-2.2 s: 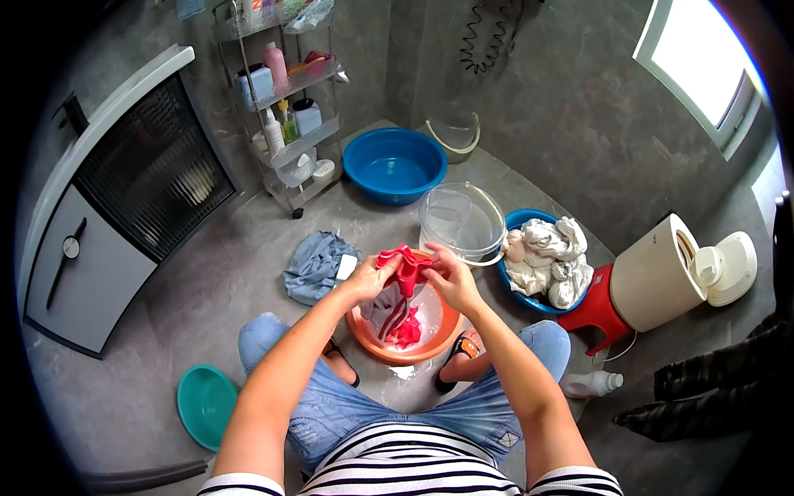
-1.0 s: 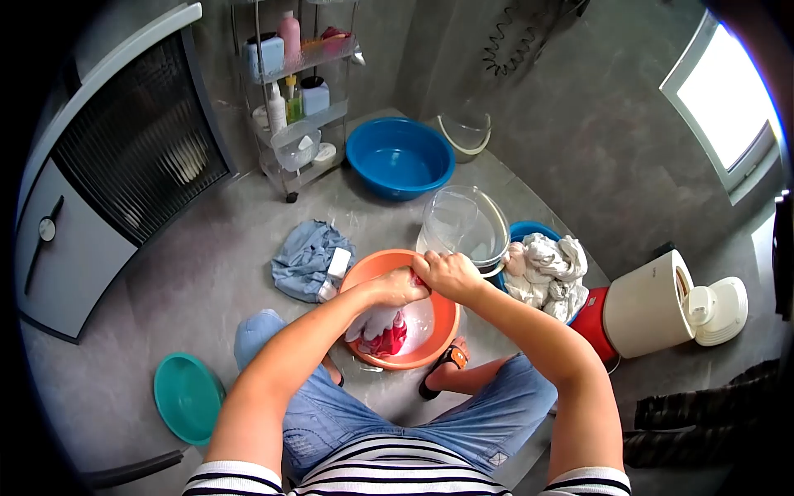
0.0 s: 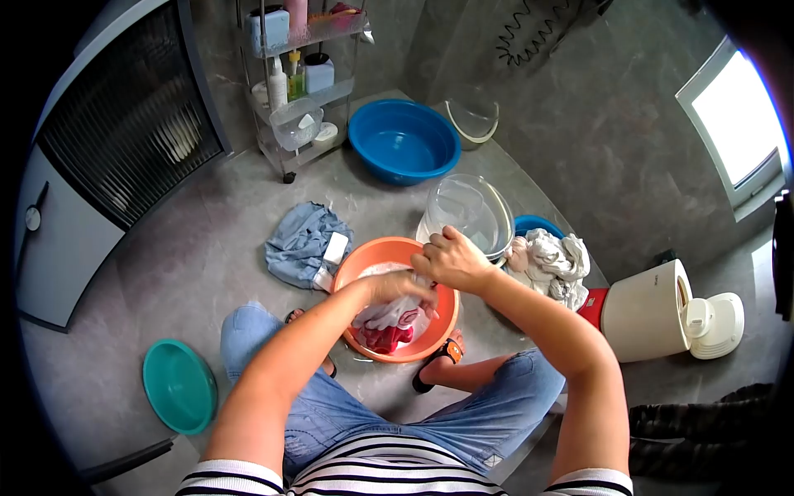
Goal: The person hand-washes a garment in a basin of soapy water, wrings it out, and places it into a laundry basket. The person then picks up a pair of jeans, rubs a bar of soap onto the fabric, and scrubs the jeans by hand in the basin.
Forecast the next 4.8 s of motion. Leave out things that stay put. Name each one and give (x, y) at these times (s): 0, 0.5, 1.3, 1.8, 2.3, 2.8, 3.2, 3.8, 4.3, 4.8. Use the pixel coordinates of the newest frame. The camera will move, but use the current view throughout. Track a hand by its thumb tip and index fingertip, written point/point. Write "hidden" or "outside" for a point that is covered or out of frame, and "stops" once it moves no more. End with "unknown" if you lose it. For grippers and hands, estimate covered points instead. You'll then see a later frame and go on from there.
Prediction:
red and white garment: (391, 317) (409, 294) (421, 277) (428, 266) (379, 255) (403, 269) (392, 260) (379, 251) (385, 262) (400, 275)
left hand: (435, 302)/(432, 306) (420, 276)/(414, 262) (428, 284)/(425, 266) (415, 258)/(414, 247) (413, 233)/(408, 244) (426, 229)/(414, 250) (435, 265)/(439, 274) (413, 231)/(415, 246) (417, 219)/(408, 235) (418, 217)/(419, 239)
right hand: (427, 267)/(427, 261) (417, 284)/(430, 299) (450, 277)/(454, 268) (481, 252)/(447, 251) (384, 273)/(396, 255) (388, 298)/(386, 292) (406, 288)/(400, 271) (395, 269)/(418, 246) (386, 281)/(384, 272) (404, 292)/(394, 277)

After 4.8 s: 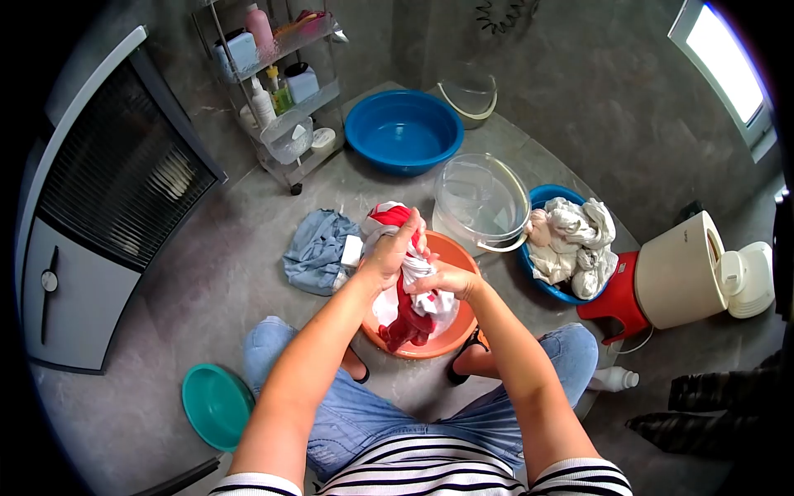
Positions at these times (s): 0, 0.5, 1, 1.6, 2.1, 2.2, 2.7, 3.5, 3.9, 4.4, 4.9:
red and white garment: (404, 273) (373, 247) (387, 258) (420, 250) (422, 277) (424, 284) (433, 269) (443, 256) (433, 251) (445, 241) (434, 245)
left hand: (411, 210)/(418, 232) (395, 206)/(405, 236) (413, 211)/(408, 231) (387, 250)/(416, 273) (383, 269)/(401, 262) (388, 274)/(410, 267) (391, 257)/(421, 271) (459, 297)/(466, 294) (456, 317)/(455, 315) (425, 249)/(414, 249) (414, 245)/(403, 221)
right hand: (411, 290)/(401, 275) (389, 260)/(414, 231) (385, 278)/(383, 263) (423, 239)/(417, 239) (456, 248)/(448, 241) (457, 247)/(445, 242) (434, 254)/(434, 247) (436, 258)/(424, 252) (426, 265)/(421, 250) (434, 255)/(442, 238) (454, 235)/(447, 223)

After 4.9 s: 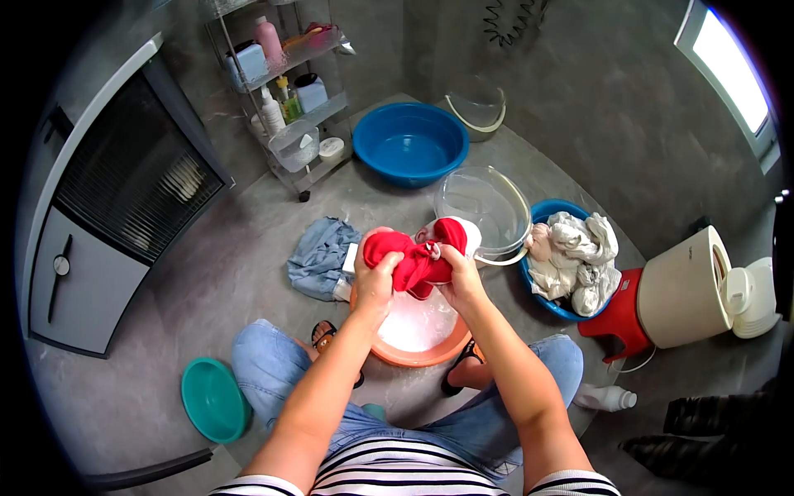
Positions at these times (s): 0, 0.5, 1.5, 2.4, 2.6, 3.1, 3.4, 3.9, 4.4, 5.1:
red and white garment: (419, 255) (424, 251) (415, 261) (461, 281) (472, 277) (491, 270) (497, 270) (510, 260) (560, 262) (556, 246)
pale pink cloth: (538, 242) (538, 242) (538, 242) (538, 242) (538, 242) (538, 242) (538, 242) (540, 249) (588, 288) (601, 266)
left hand: (399, 255)/(390, 231) (448, 329)/(445, 324) (397, 288)/(378, 240) (444, 270)/(453, 258) (461, 286)/(464, 261) (477, 275)/(479, 265) (484, 270)/(489, 269) (498, 261)/(501, 262) (562, 270)/(544, 240) (551, 249)/(547, 236)
right hand: (440, 247)/(435, 235) (416, 268)/(418, 254) (417, 284)/(414, 251) (462, 292)/(461, 266) (479, 282)/(473, 262) (529, 269)/(520, 263) (544, 257)/(545, 253) (541, 266)/(547, 259) (572, 290)/(604, 278) (600, 275)/(613, 266)

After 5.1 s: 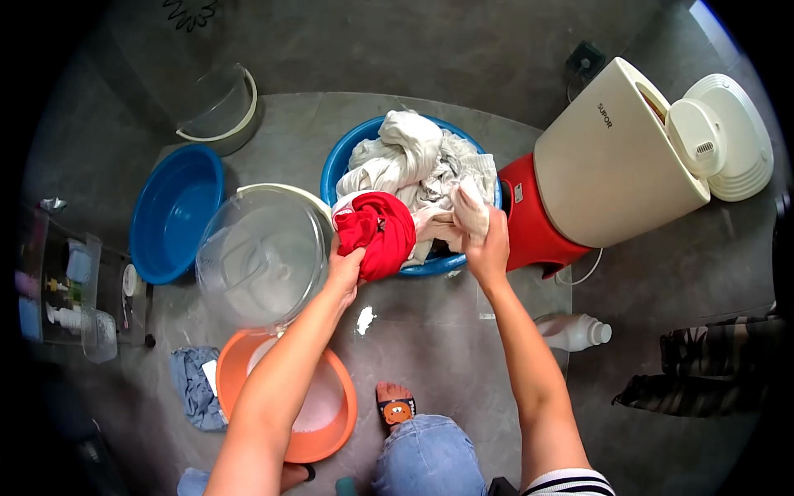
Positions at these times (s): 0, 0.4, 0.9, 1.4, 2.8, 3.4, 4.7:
red and white garment: (373, 233) (415, 244) (445, 228) (432, 240) stops
light blue jeans: (196, 387) (196, 387) (196, 387) (196, 387) (195, 388) (212, 433) (239, 448)
pale pink cloth: (462, 213) (482, 224) hidden hidden hidden hidden hidden
left hand: (366, 247)/(354, 225) (400, 258)/(390, 225) (430, 264)/(433, 227) (399, 308)/(389, 254) (215, 397)/(205, 386) (182, 441)/(182, 430) (164, 468)/(175, 456)
right hand: (465, 230)/(480, 205) (483, 228)/(475, 226) (437, 248)/(456, 227) (443, 254)/(468, 230) (212, 397)/(195, 383) (201, 428)/(191, 405) (203, 458)/(200, 427)

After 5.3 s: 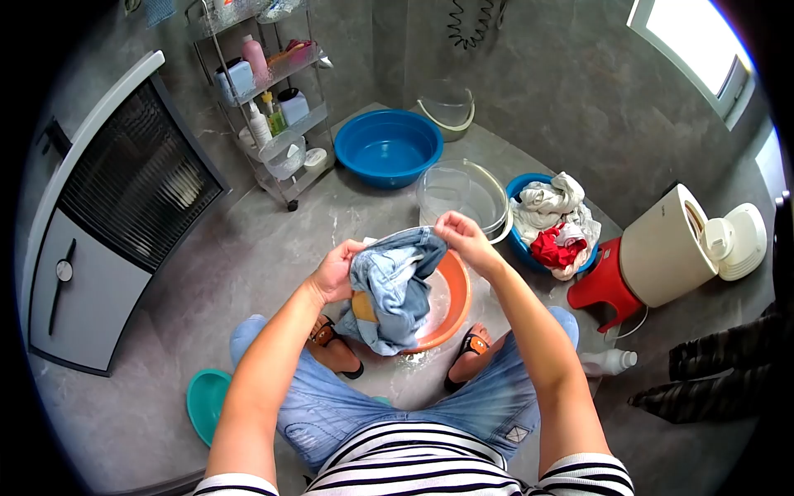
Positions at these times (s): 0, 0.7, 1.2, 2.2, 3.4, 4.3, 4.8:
light blue jeans: (391, 285) (412, 284) (417, 281) (421, 275) (408, 270) (407, 283) (411, 267)
left hand: (366, 243)/(394, 250) (357, 258)/(359, 258) (365, 266)/(357, 276) (377, 289)/(393, 291) (382, 281)/(380, 273) (405, 290)/(398, 280) (392, 288)/(385, 283)
right hand: (435, 230)/(437, 230) (484, 230)/(482, 234) (456, 261)/(466, 250) (413, 315)/(424, 305) (446, 261)/(443, 260) (423, 295)/(426, 282) (444, 247)/(444, 245)

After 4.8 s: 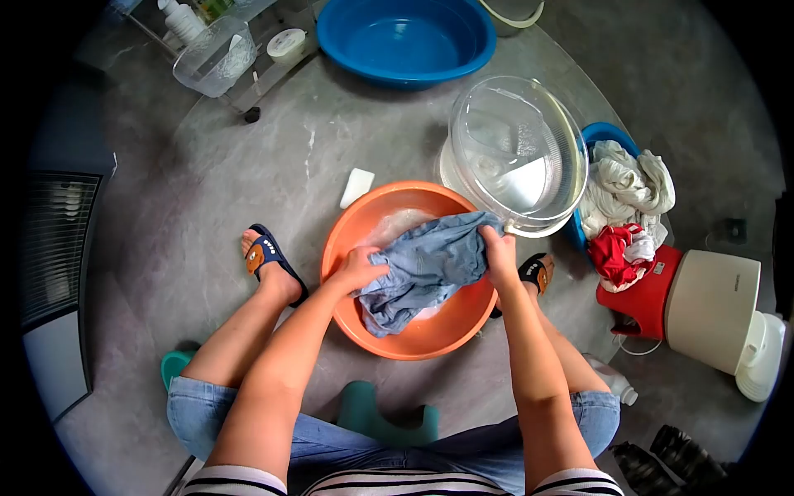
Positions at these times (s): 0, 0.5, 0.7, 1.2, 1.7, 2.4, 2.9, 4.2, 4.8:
light blue jeans: (422, 268) (407, 280) (404, 295) (409, 299) (410, 278) (406, 278) (409, 283) (403, 262) (407, 273)
left hand: (388, 269)/(379, 252) (397, 276)/(401, 241) (398, 295)/(407, 259) (400, 290)/(395, 261) (384, 247)/(375, 230) (389, 255)/(378, 223) (379, 236)/(392, 246) (388, 251)/(375, 232) (384, 280)/(371, 267)
right hand: (478, 228)/(477, 219) (414, 266)/(411, 235) (415, 294)/(418, 260) (432, 280)/(427, 261) (414, 249)/(423, 221) (413, 259)/(420, 232) (369, 283)/(376, 266) (412, 261)/(416, 242) (430, 237)/(442, 225)

